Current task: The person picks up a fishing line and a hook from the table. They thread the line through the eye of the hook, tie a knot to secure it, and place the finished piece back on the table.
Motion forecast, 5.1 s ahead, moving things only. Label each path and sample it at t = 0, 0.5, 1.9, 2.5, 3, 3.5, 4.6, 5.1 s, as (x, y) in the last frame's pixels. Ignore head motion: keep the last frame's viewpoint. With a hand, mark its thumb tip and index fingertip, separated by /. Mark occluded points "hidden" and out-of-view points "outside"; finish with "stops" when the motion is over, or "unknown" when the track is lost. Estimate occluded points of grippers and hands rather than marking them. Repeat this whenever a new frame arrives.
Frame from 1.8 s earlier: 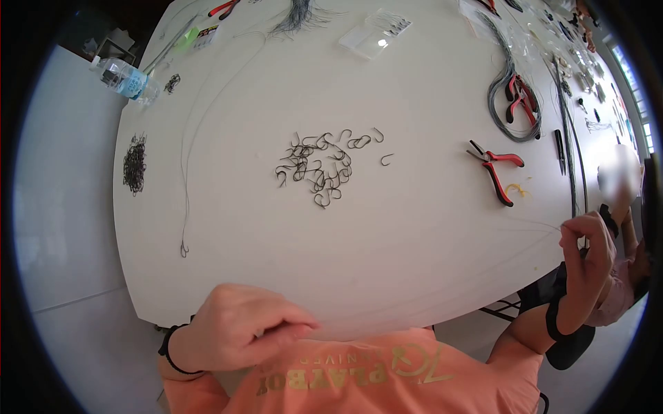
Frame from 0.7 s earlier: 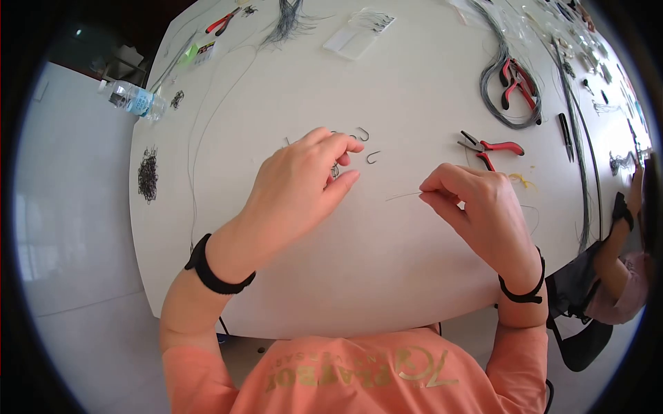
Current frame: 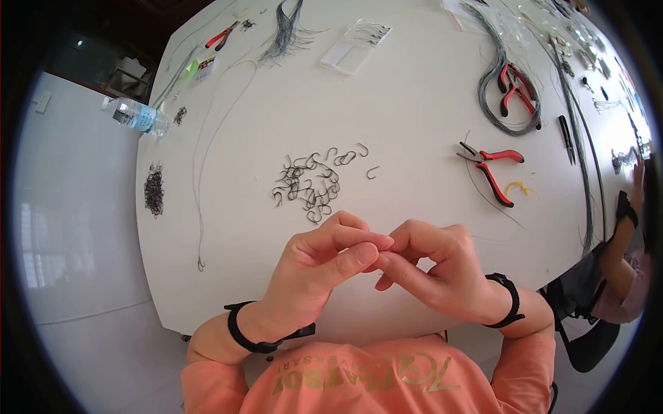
thin gray fishing line: (502, 213) (482, 209) (395, 255) (379, 243) (335, 246) (332, 257) (423, 234) (424, 236)
black fishing hook: (372, 172) (372, 172) (372, 172) (368, 178) (329, 259) (329, 264) stops
left hand: (367, 248)/(385, 237) (369, 261)/(376, 256) (346, 265)/(356, 263) (303, 238)/(309, 238) (310, 250)/(318, 245) (311, 259)/(322, 257) (320, 261)/(330, 258) (319, 260)/(333, 259)
right hand: (379, 260)/(389, 260) (403, 257)/(406, 257) (406, 246)/(406, 233) (379, 170)/(383, 168) (347, 252)/(344, 254) (348, 261)/(342, 263) (349, 263)/(344, 264) (355, 266)/(349, 264)

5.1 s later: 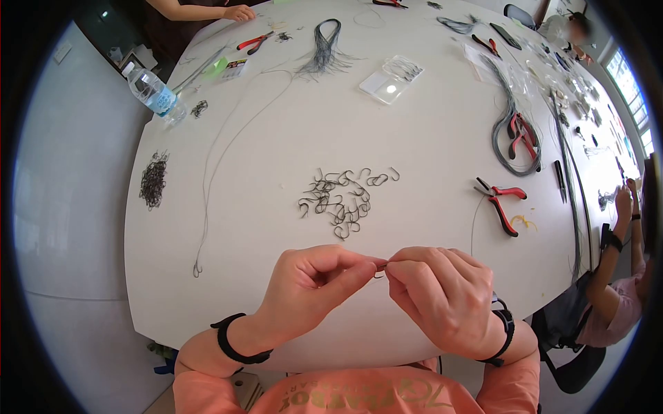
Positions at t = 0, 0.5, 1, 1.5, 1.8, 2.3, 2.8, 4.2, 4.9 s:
thin gray fishing line: (471, 243) (471, 240) (471, 241) (472, 241) (473, 240) (403, 260) (401, 260) (461, 260) (473, 272)
black fishing hook: (379, 272) (377, 270) (377, 271) (377, 271) (378, 271) (377, 269) (376, 268) (364, 280) (357, 302)
left hand: (365, 269)/(377, 269) (359, 267)/(366, 269) (365, 274)/(372, 270) (366, 274)/(371, 266) (369, 275)/(372, 269) (362, 272)/(370, 270) (366, 269)/(368, 268) (352, 279)/(357, 278) (350, 304)/(350, 301)
right hand: (403, 275)/(404, 270) (387, 277)/(399, 269) (393, 272)/(403, 275) (392, 273)/(403, 275) (400, 271)/(411, 276) (408, 270)/(419, 279) (408, 267)/(420, 278) (538, 201)/(542, 197) (478, 226)/(483, 225)

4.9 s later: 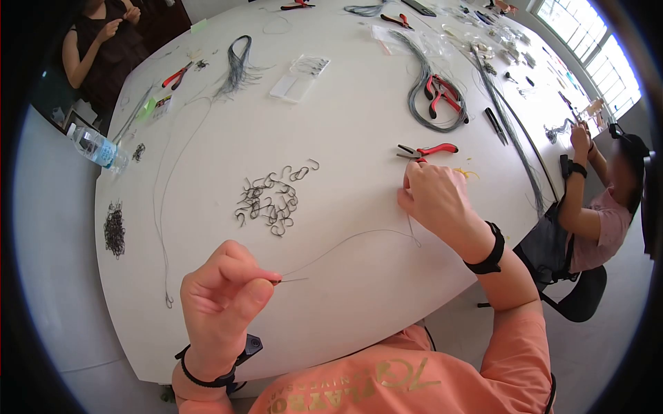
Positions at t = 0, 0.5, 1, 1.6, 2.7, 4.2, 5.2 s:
thin gray fishing line: (385, 230) (405, 261) (376, 250) (402, 229) (367, 219) (253, 161) (249, 168)
black fishing hook: (275, 282) (267, 282) (260, 294) (204, 257) (259, 261) (281, 248) (270, 230)
left hand: (269, 284)/(272, 283) (262, 285)/(264, 281) (252, 295)/(254, 295) (187, 248)/(205, 261) (252, 263)/(254, 260) (273, 259)/(272, 247) (256, 241)/(257, 237)
right hand: (412, 190)/(418, 188) (448, 210)/(450, 205) (406, 205)/(417, 201) (536, 178)/(532, 175) (592, 198)/(582, 200) (324, 210)/(300, 210) (310, 199)/(303, 194)

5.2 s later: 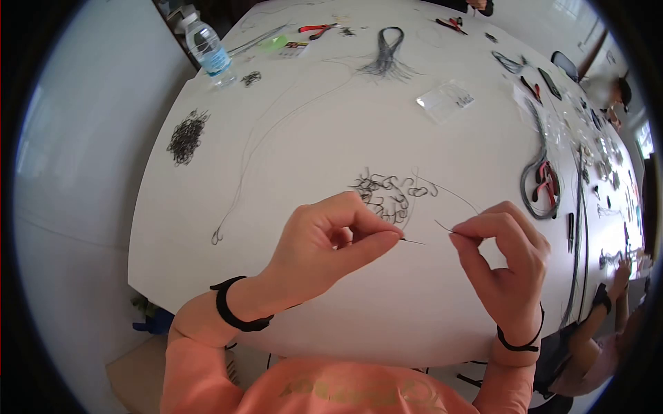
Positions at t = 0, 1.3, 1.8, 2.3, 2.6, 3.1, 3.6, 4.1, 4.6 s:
thin gray fishing line: (418, 175) (430, 200) (431, 203) (421, 221) (425, 216) (422, 223) (422, 223) (422, 226) (421, 232)
black fishing hook: (402, 239) (407, 268) (407, 268) (403, 268) (408, 270) (410, 274) (407, 272) (405, 271) hidden
left hand: (381, 242)/(386, 239) (392, 275)/(402, 264) (392, 269)/(401, 265) (380, 271)/(389, 269) (392, 271)/(399, 266) (396, 276)/(402, 267) (395, 274)/(400, 267) (387, 272)/(390, 272) (388, 271)/(392, 271)
right hand: (459, 234)/(466, 232) (437, 275)/(444, 271) (432, 277)/(439, 265) (426, 276)/(431, 270) (450, 267)/(457, 262) (438, 274)/(448, 272) (428, 278)/(433, 272) (418, 278)/(433, 266) (423, 271)/(431, 270)

